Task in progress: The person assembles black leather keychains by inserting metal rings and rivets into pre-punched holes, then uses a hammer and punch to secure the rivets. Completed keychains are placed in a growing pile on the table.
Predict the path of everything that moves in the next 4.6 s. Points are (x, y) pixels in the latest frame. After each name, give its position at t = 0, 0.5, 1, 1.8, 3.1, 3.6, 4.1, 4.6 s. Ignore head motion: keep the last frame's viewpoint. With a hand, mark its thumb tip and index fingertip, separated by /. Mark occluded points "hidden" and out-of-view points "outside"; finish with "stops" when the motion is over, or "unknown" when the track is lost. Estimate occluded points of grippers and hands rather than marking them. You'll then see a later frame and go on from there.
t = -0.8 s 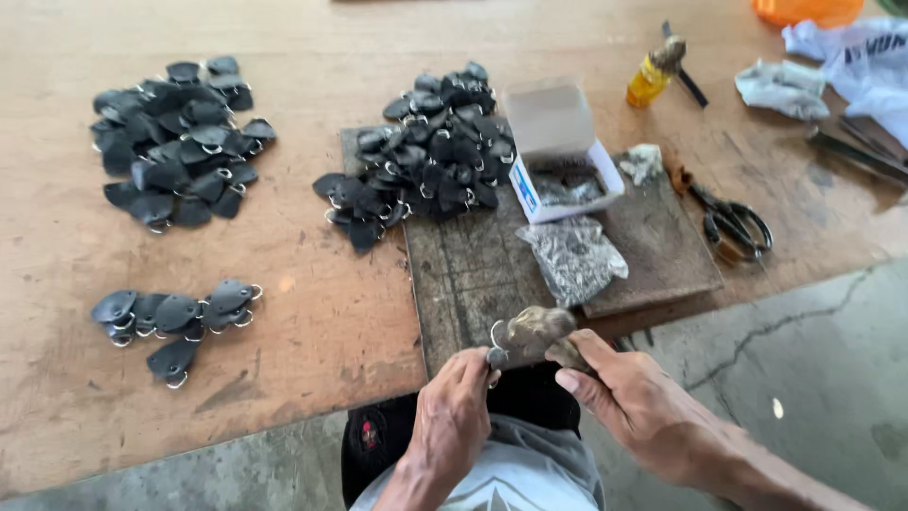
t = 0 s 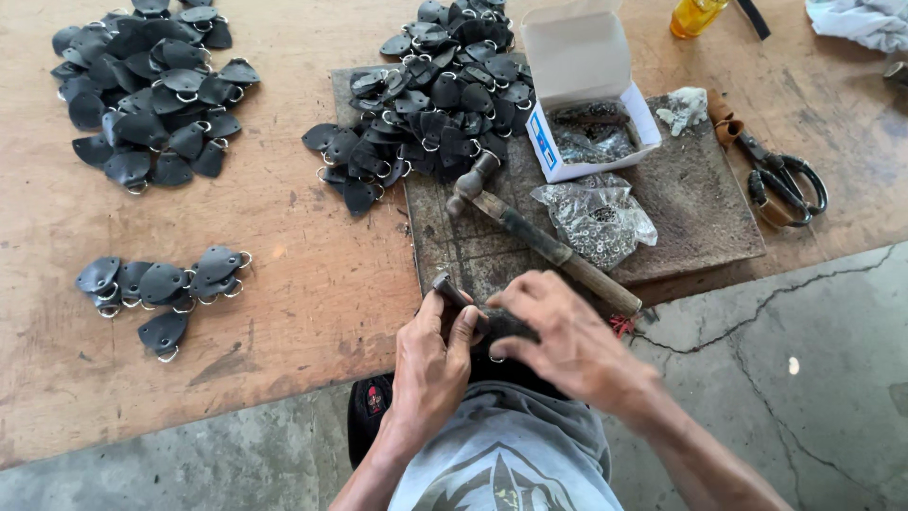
metal rivet punch: (457, 295) (480, 252) (475, 249) (465, 245) stops
black leather keychain with ring: (504, 329) (500, 327) (359, 267) (247, 286) stops
black leather keychain with ring: (359, 196) (359, 196) (359, 196) (367, 203) (565, 254) (573, 295) (572, 288) (562, 268)
left hand: (471, 309)/(468, 311) (481, 274)/(466, 273) (360, 284)/(361, 263) (371, 249)/(369, 227) (537, 295)/(536, 280) (540, 324)/(541, 316) (537, 326)/(538, 307) (534, 306)/(535, 293)
right hand: (496, 348)/(498, 301) (512, 325)/(511, 316) (462, 302)/(459, 276) (486, 327)/(481, 305) (604, 259)/(605, 259) (602, 270)/(602, 262) (602, 259)/(598, 251) (571, 292)/(558, 273)

